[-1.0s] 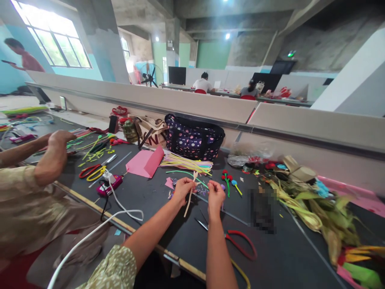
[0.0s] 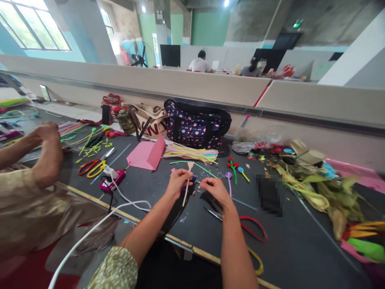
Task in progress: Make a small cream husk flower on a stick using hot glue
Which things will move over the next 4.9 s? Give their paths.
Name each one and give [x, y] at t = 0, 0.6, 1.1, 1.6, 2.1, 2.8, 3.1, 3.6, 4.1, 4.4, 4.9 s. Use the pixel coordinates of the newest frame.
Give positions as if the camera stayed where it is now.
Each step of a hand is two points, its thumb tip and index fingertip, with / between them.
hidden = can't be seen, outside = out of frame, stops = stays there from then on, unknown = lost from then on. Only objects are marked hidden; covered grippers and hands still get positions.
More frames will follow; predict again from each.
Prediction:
cream flower on a stick: [188, 182] [175, 175] [170, 175] [172, 176] [177, 176] [180, 178] stops
blue hot glue gun: [192, 181] [192, 181] [187, 179] [198, 174] [205, 174] [204, 180] [199, 179] stops
left hand: [194, 173]/[190, 175] [176, 165]/[174, 168] [169, 165]/[168, 167] [171, 166]/[170, 168] [178, 167]/[177, 169] [181, 169]/[180, 171] stops
right hand: [200, 184]/[199, 187] [193, 182]/[195, 186] [184, 184]/[190, 188] [195, 178]/[200, 184] [199, 176]/[202, 176] [193, 180]/[195, 183] [190, 179]/[192, 184] [190, 180]/[192, 185] [190, 181]/[192, 185] [190, 181]/[192, 186] [191, 181]/[192, 189]

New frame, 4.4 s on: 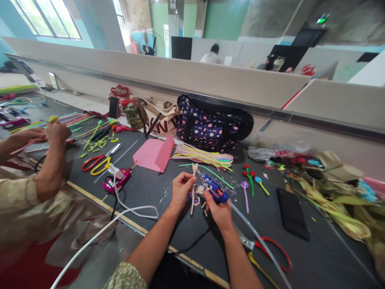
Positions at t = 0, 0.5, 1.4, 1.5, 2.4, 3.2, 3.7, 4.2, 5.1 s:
cream flower on a stick: [193, 187] [195, 187] [195, 187] [195, 188] [195, 188] [195, 188] [195, 188] [194, 187] [184, 182]
blue hot glue gun: [217, 191] [218, 191] [218, 191] [218, 191] [218, 191] [216, 191] [219, 192] [217, 190] [209, 182]
left hand: [196, 178]/[192, 180] [197, 178]/[193, 180] [197, 178]/[193, 180] [197, 178]/[194, 180] [197, 178]/[194, 180] [197, 178]/[193, 180] [197, 178]/[193, 180] [196, 178]/[193, 179] [184, 172]/[183, 174]
right hand: [205, 191]/[205, 196] [205, 191]/[205, 199] [206, 190]/[206, 201] [205, 190]/[205, 201] [205, 191]/[205, 200] [204, 191]/[205, 201] [205, 191]/[206, 203] [204, 191]/[205, 201] [204, 183]/[204, 186]

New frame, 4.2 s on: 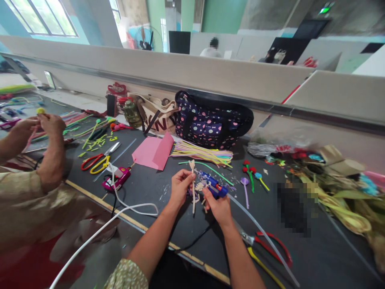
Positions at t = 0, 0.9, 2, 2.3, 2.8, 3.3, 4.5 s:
cream flower on a stick: [193, 185] [182, 179] [184, 178] [185, 178] [189, 180] [189, 179] [196, 185]
blue hot glue gun: [215, 187] [206, 179] [202, 180] [203, 181] [207, 183] stops
left hand: [195, 175]/[192, 176] [182, 169]/[182, 171] [184, 168]/[183, 169] [185, 168]/[184, 170] [189, 170]/[188, 170] [191, 170]/[190, 170] [199, 176]/[198, 177]
right hand: [203, 188]/[204, 198] [203, 180]/[203, 183] [201, 179]/[202, 183] [206, 179]/[204, 183] [217, 198]/[213, 198] [209, 205]/[210, 207] [211, 211]/[211, 213]

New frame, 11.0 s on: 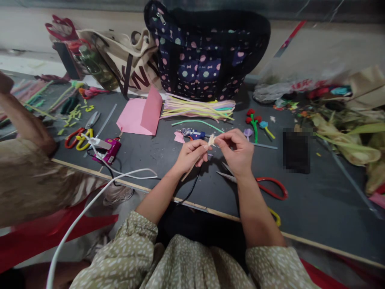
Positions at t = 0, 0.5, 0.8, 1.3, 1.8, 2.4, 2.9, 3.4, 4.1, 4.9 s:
cream flower on a stick: [200, 155] [200, 151] [200, 154] [200, 156] [187, 145] [185, 146] [183, 145] [184, 145] [186, 146] [188, 146]
blue hot glue gun: [198, 136] [198, 136] [198, 136] [198, 136] [198, 136] [198, 136] [198, 136] [198, 136] [198, 136] [193, 142]
left hand: [209, 146]/[211, 150] [207, 143]/[208, 148] [206, 143]/[208, 150] [208, 145]/[210, 148] [190, 133]/[192, 136] [187, 133]/[187, 136] [185, 131]/[185, 135] [186, 132]/[185, 136] [188, 133]/[188, 137] [192, 135]/[192, 137]
right hand: [218, 139]/[217, 142] [229, 134]/[227, 134] [221, 138]/[219, 134] [221, 137]/[219, 133] [217, 140]/[216, 141] [221, 142]/[219, 143] [211, 155]/[208, 156] [216, 144]/[214, 145] [211, 151]/[209, 152] [194, 148]/[200, 146]

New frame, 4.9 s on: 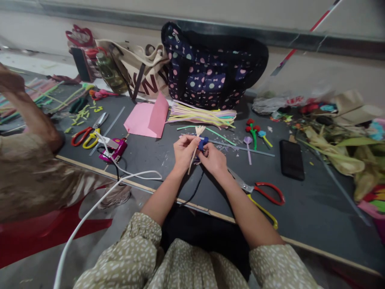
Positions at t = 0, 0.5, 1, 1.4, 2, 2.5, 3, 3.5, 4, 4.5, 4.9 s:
cream flower on a stick: [194, 149] [195, 144] [188, 145] [186, 147] [188, 146] [189, 145] stops
blue hot glue gun: [203, 144] [202, 143] [201, 142] [210, 134] [229, 131] [236, 133] [226, 141] [220, 144] stops
left hand: [199, 138]/[198, 140] [200, 139]/[199, 141] [190, 136]/[190, 138] [184, 134]/[185, 137] [189, 133]/[188, 138] [190, 134]/[189, 138] stops
right hand: [198, 151]/[203, 150] [199, 152]/[202, 150] [203, 149]/[205, 151] [211, 144]/[213, 144] [215, 146]/[218, 140] [217, 145]/[217, 139] [208, 146]/[208, 147] [205, 149]/[207, 148] stops

